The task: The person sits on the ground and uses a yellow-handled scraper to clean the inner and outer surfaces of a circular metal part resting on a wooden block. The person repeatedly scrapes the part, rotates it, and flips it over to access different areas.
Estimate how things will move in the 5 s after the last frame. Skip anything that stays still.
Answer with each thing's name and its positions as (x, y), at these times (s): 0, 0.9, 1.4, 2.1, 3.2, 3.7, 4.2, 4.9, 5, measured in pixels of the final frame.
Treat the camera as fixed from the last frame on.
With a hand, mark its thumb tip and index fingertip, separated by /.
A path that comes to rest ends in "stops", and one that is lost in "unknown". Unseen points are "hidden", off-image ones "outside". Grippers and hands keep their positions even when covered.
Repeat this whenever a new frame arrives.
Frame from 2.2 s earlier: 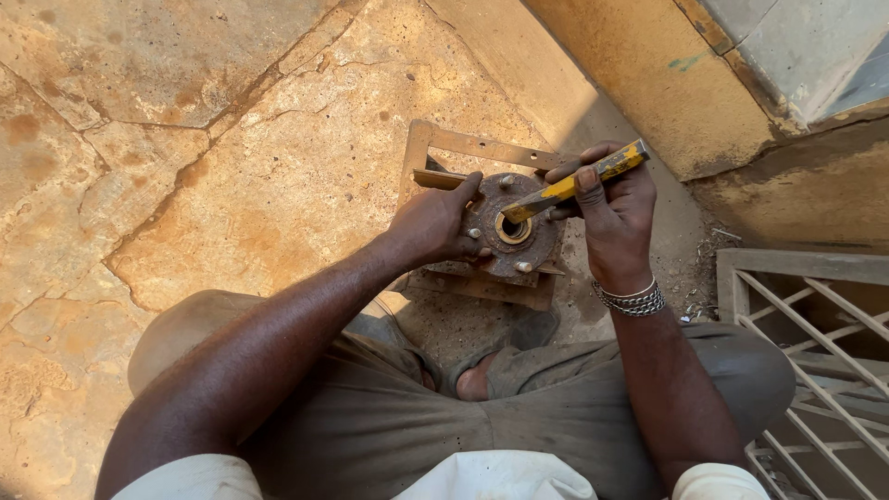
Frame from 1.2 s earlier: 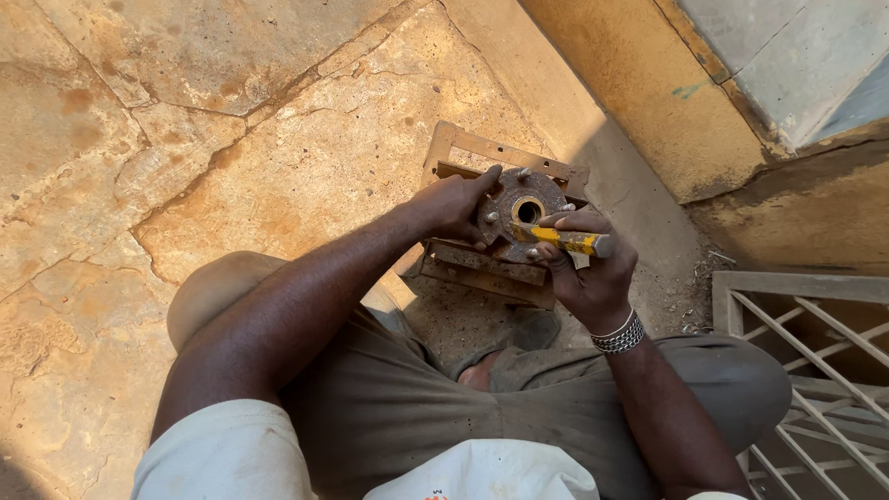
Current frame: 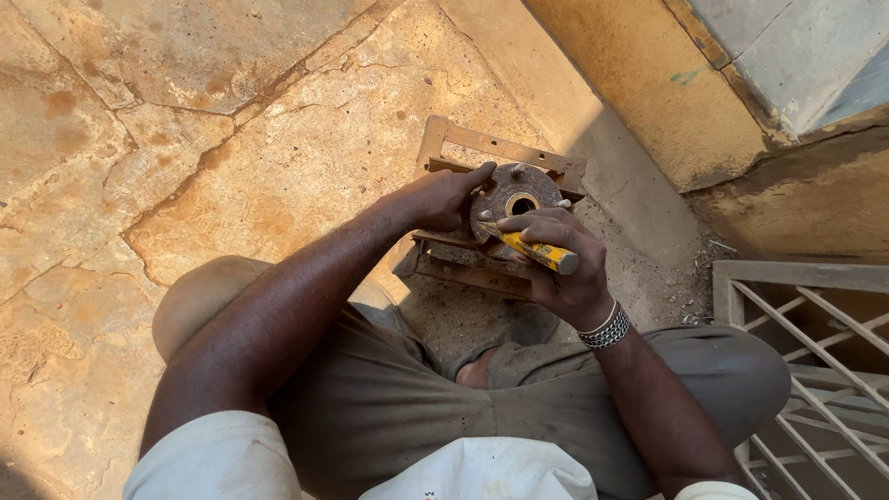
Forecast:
yellow chisel scraper: (531, 249) (519, 253) (531, 254) (514, 252) (620, 240) (600, 235) (578, 224) (611, 222) (584, 228)
left hand: (461, 220)/(490, 162) (459, 220)/(490, 162) (458, 223)/(489, 159) (448, 220)/(484, 164) (460, 229)/(477, 163) (456, 228)/(471, 163) stops
right hand: (501, 248)/(511, 232) (501, 254)/(499, 234) (500, 261)/(511, 242) (501, 257)/(501, 244) (590, 244)/(613, 227) (570, 224)/(595, 219) (563, 220)/(579, 219) (578, 215)/(592, 211) (574, 220)/(587, 216)

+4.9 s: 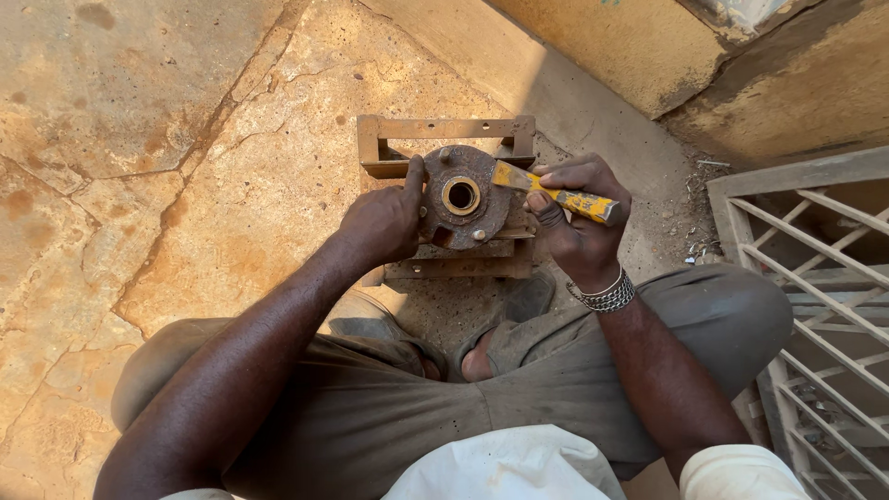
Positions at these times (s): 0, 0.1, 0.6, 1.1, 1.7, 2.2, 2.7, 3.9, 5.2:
yellow chisel scraper: (556, 193) (530, 205) (554, 192) (545, 194) (535, 185) (519, 192) (550, 194) (543, 206) (528, 176)
right hand: (519, 193)/(533, 185) (517, 199)/(530, 192) (513, 192)/(528, 183) (517, 194)/(530, 180) (503, 187)/(517, 171) (498, 202)/(510, 180) (510, 200)/(522, 182) (502, 212)/(517, 192) (507, 179)/(519, 163)

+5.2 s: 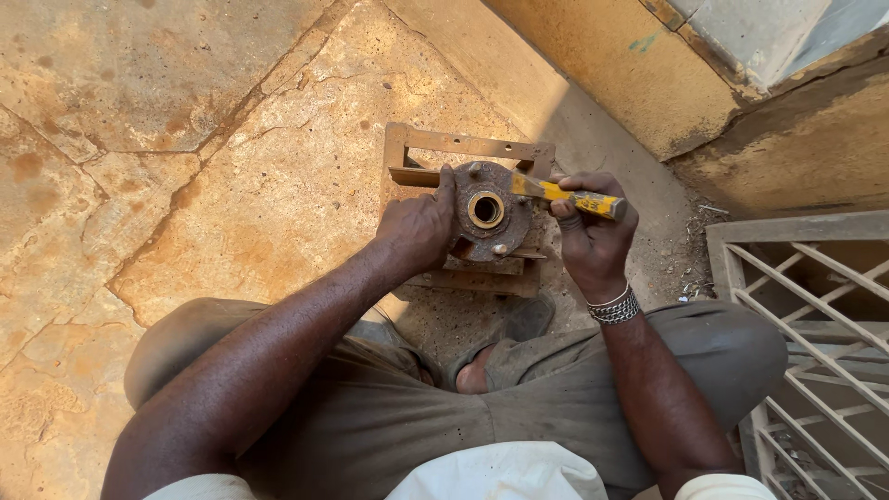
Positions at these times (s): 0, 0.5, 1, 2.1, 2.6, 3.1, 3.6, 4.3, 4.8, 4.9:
yellow chisel scraper: (568, 196) (543, 192) (605, 130) (558, 144) (569, 140) (567, 141) (547, 143) (566, 123) (526, 137) (554, 114)
left hand: (441, 222)/(440, 166) (456, 253)/(441, 165) (461, 253)/(440, 165) stops
right hand: (549, 196)/(561, 182) (536, 191)/(545, 179) (586, 143)/(592, 130) (556, 146)/(579, 127) (556, 149)/(579, 130) (553, 149)/(579, 133) (542, 139)/(556, 126) (544, 130)/(561, 119) (533, 124)/(545, 112) (548, 112)/(558, 102)

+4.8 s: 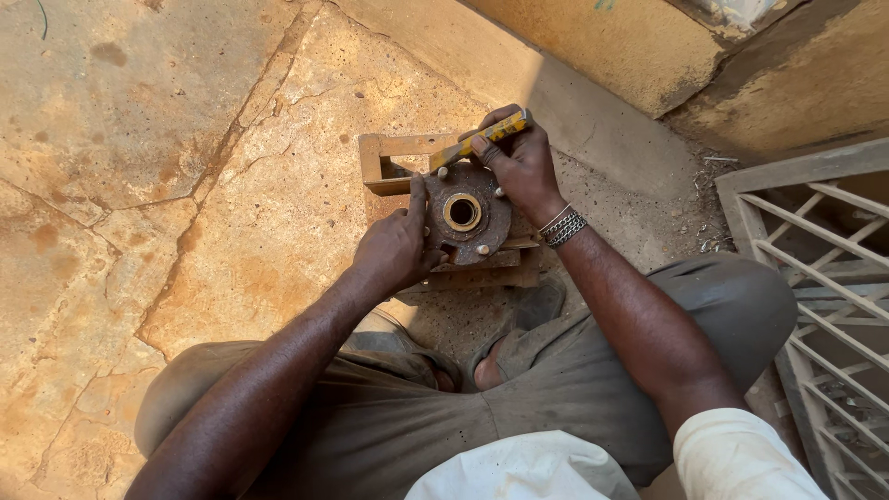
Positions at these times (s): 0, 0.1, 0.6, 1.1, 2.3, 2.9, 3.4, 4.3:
yellow chisel scraper: (481, 140) (504, 112) (511, 131) (487, 187) outside (347, 417) (347, 389) outside
long blue steel chisel: hidden hidden hidden hidden hidden hidden (441, 309) (407, 490)
left hand: (445, 257)/(413, 174) (444, 257)/(411, 173) (443, 259)/(410, 174) (448, 283)/(423, 197) (330, 498)/(353, 471) (343, 422)/(343, 373) (356, 397)/(346, 347) outside/(356, 464)
right hand: (485, 126)/(495, 112) (498, 112)/(507, 100) (506, 126)/(519, 113) (486, 186)/(496, 172) (455, 384)/(431, 358) (406, 312)/(408, 297) (452, 352)/(461, 340) outside

